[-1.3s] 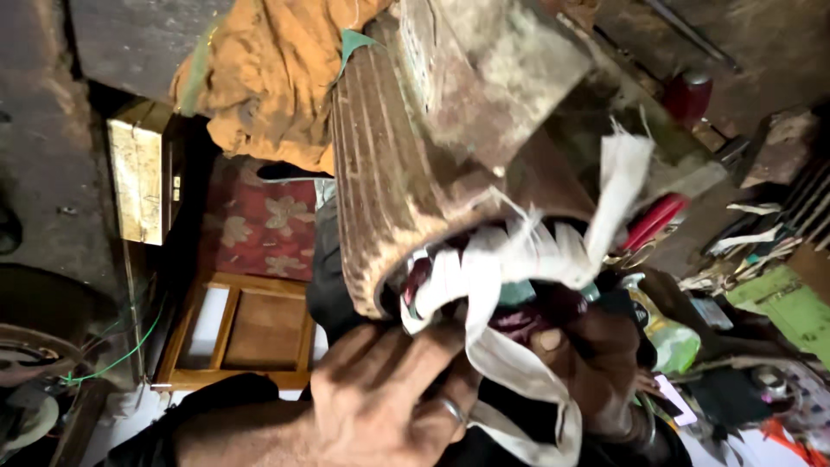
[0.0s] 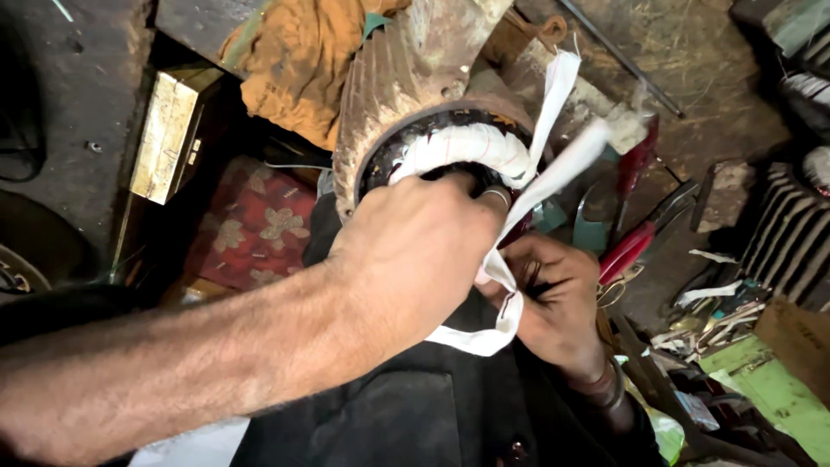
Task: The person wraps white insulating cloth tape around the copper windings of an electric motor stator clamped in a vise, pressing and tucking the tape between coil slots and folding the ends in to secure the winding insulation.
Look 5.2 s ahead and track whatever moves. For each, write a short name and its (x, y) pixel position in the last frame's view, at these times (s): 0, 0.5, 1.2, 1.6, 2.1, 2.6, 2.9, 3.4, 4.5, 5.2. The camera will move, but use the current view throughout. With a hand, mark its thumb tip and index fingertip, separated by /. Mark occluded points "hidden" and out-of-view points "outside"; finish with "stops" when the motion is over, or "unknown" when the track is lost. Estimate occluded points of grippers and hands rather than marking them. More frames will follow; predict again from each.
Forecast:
white cloth tape strip: (503, 275) (569, 327) (435, 379) (477, 328) (471, 305) (420, 335) (395, 276) (374, 248) (462, 258) (482, 293)
left hand: (470, 263)/(472, 228) (434, 265)/(460, 225) (413, 338)/(440, 294) (429, 293)/(466, 268) (428, 291)/(432, 277) (385, 372)/(424, 320) (406, 370)/(417, 317) (364, 300)/(364, 295) (370, 320)/(443, 281) (373, 306)/(454, 291)
right hand: (478, 274)/(489, 269) (477, 266)/(489, 251) (558, 349)/(563, 344) (610, 368)/(618, 322) (536, 328)/(524, 295) (442, 238)/(456, 219) (415, 229)/(436, 211) (461, 311)/(457, 299) (718, 426)/(738, 413) (454, 305)/(466, 280)

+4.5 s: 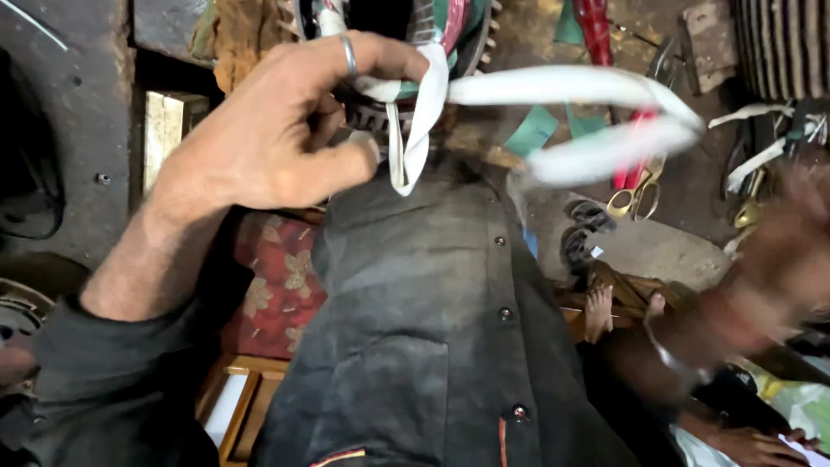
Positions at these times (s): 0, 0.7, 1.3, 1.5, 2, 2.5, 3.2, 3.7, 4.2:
white cloth tape strip: (447, 91) (473, 88) (455, 106) (456, 99) (457, 91) (456, 73) (459, 51) (454, 48) (420, 20)
left hand: (362, 148)/(423, 76) (364, 147)/(431, 56) (388, 101)/(410, 76) (391, 107)/(416, 89) (402, 130)/(393, 118) (392, 119)/(396, 105) (409, 138)/(402, 66) (398, 109)/(397, 94) (390, 101)/(415, 53)
right hand: outside (457, 143)/(462, 122) (475, 183)/(465, 166) (472, 175)/(471, 161) (482, 149)/(470, 136) (433, 134)/(448, 108) (437, 125)/(456, 99) (456, 101)/(476, 84) (424, 49)/(447, 29)

